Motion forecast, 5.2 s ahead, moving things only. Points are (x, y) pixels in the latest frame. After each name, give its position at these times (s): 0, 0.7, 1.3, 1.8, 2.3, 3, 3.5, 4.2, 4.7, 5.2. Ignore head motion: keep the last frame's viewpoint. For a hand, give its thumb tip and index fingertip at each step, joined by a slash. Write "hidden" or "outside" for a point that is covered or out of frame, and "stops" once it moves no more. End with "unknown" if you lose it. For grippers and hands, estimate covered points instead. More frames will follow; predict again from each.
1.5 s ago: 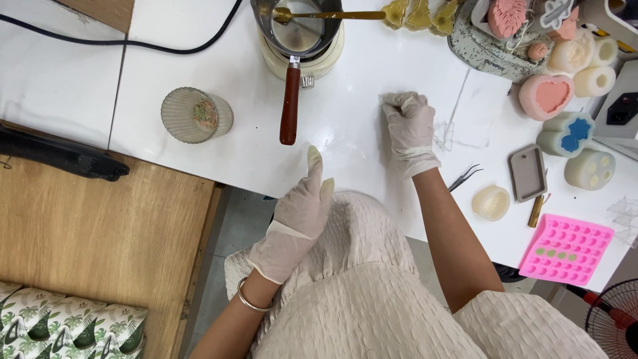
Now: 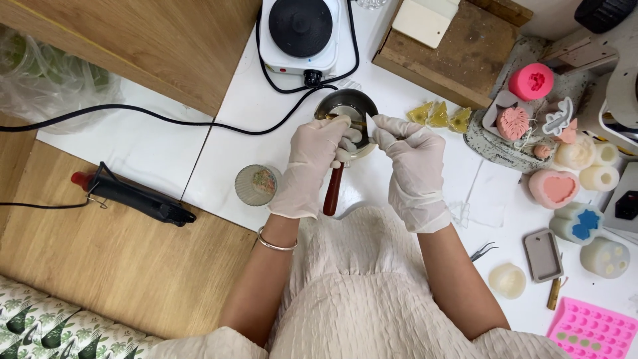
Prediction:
small clear plastic scraper: (370, 125) (393, 174) (411, 211) hidden hidden (469, 230) (469, 230) (469, 230) (469, 230) hidden
ribbed glass with colorful bits: (258, 184) (258, 184) (258, 184) (258, 184) (258, 184) (258, 184) (258, 184) (255, 142) (240, 130) (240, 130)
left hand: (346, 119)/(353, 135) (344, 126)/(333, 109) (398, 181)/(402, 147) (378, 267)/(376, 248) (374, 295)/(370, 273) outside/(286, 356) (283, 298)/(192, 287) (267, 155)/(226, 125) (258, 179)/(212, 151) (247, 216)/(236, 201)
right hand: (377, 132)/(377, 121) (355, 141)/(354, 120) (436, 225)/(437, 213) (452, 243)/(459, 238) (443, 221)/(448, 219) (342, 282)/(330, 277) (393, 270)/(384, 259) (369, 246)/(370, 232) (450, 239)/(455, 235) (448, 216)/(450, 213)

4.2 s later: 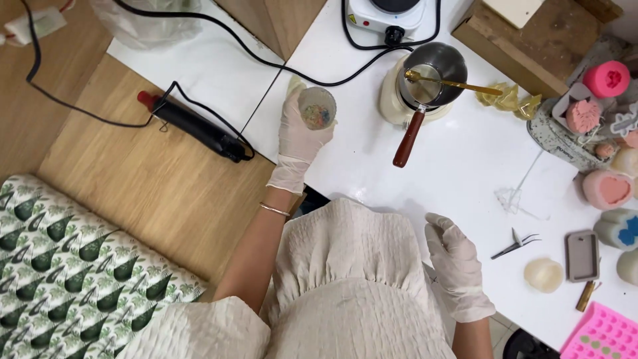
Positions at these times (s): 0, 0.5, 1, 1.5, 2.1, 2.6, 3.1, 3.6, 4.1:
small clear plastic scraper: (515, 236) (515, 236) hidden hidden (352, 155) (346, 165) (370, 183) (415, 113) (453, 87)
ribbed glass with colorful bits: (317, 109) (301, 95) stops
left hand: (334, 123)/(301, 86) (326, 147)/(291, 110) (311, 182)/(305, 165) (280, 223)/(276, 213) (334, 199)/(305, 174) (331, 211)/(308, 189) (344, 194)/(346, 178) (419, 134)/(416, 137) (482, 73)/(474, 95)
right hand: (427, 233)/(427, 219) (509, 240)/(513, 237) (508, 216)/(511, 214) (371, 140)/(370, 135) (349, 170)/(350, 176) (342, 174)/(342, 175) (374, 191)/(368, 185) (440, 148)/(438, 135) (492, 105)/(482, 96)

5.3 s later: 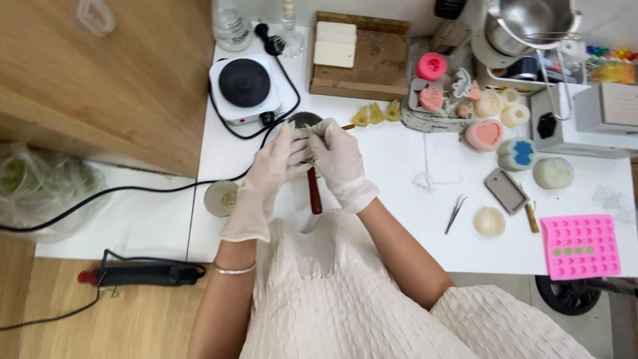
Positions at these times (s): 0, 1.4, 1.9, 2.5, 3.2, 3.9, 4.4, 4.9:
round gray silicone mold with four holes: (552, 173) (552, 173) (552, 173) (552, 173) (552, 173) (537, 184) (527, 218) (429, 236)
left hand: (285, 124)/(304, 132) (289, 202)/(205, 199) (322, 187)/(291, 157) outside/(455, 350) (360, 249)/(349, 249) (414, 242)/(404, 244) (518, 207)/(509, 206) (424, 217)/(423, 219)
right hand: (312, 136)/(313, 136) (317, 301)/(311, 296) (373, 246)/(361, 238) (486, 267)/(464, 240) (568, 224)/(584, 223) (512, 187)/(565, 171) (491, 236)/(565, 188) (409, 246)/(455, 195)

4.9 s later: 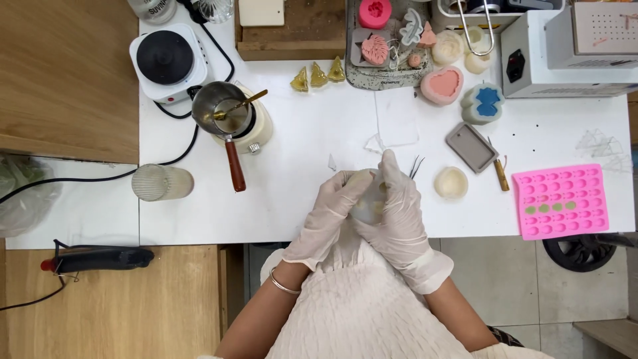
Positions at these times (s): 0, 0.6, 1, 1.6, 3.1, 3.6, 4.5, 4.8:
small clear plastic scraper: (332, 163) (332, 163) hidden hidden hidden hidden (297, 169) (298, 171)
round gray silicone mold with four holes: (370, 197) (315, 162) (343, 123) (346, 124) (362, 126) (312, 164) (294, 182) (296, 182)
left hand: (367, 177)/(372, 178) (300, 149)/(312, 146) (344, 107)/(329, 113) (343, 104)/(331, 110) (360, 145)/(369, 94) (312, 170)/(314, 136) (316, 189)/(275, 159) (317, 189)/(276, 160)
right hand: (355, 209)/(390, 150) (385, 220)/(410, 187) (439, 235)/(453, 217) (439, 230)/(448, 210) (408, 223)/(411, 211) (339, 178)/(349, 170) (308, 155)/(306, 156) (309, 157)/(307, 159)

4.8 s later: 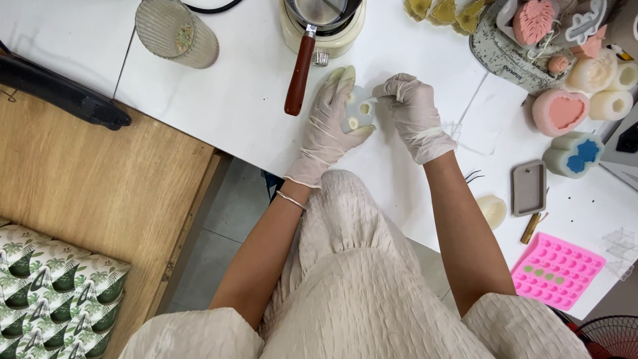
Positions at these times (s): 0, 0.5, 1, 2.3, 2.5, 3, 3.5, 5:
small clear plastic scraper: (372, 100) (374, 106) (373, 113) hidden hidden hidden hidden (366, 99)
left hand: (370, 130)/(352, 69) (372, 128)/(352, 70) (372, 127)/(353, 71) (372, 122)/(368, 117) (373, 121)/(365, 117) outside (341, 43)/outside (285, 191)/(284, 167)
right hand: (383, 88)/(382, 90) (386, 105)/(381, 102) (381, 120)/(378, 112) (397, 141)/(397, 134) (397, 142)/(397, 136) (406, 130)/(410, 123) (390, 104)/(391, 97) (375, 103)/(370, 96)

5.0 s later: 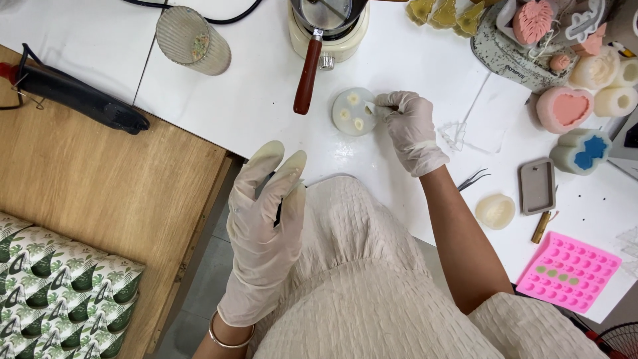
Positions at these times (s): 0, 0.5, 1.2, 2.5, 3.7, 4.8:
small clear plastic scraper: (371, 106) (375, 118) (371, 96) (352, 103) (354, 104) (361, 111)
left hand: (297, 188)/(299, 163) (297, 186)/(298, 164) (344, 161)/(328, 122) (353, 149)/(331, 108) stops
right hand: (380, 110)/(375, 103) (389, 115)/(379, 113) (374, 97)/(367, 91) (364, 100)/(357, 97) (368, 105)/(357, 101) (367, 104)/(362, 101)

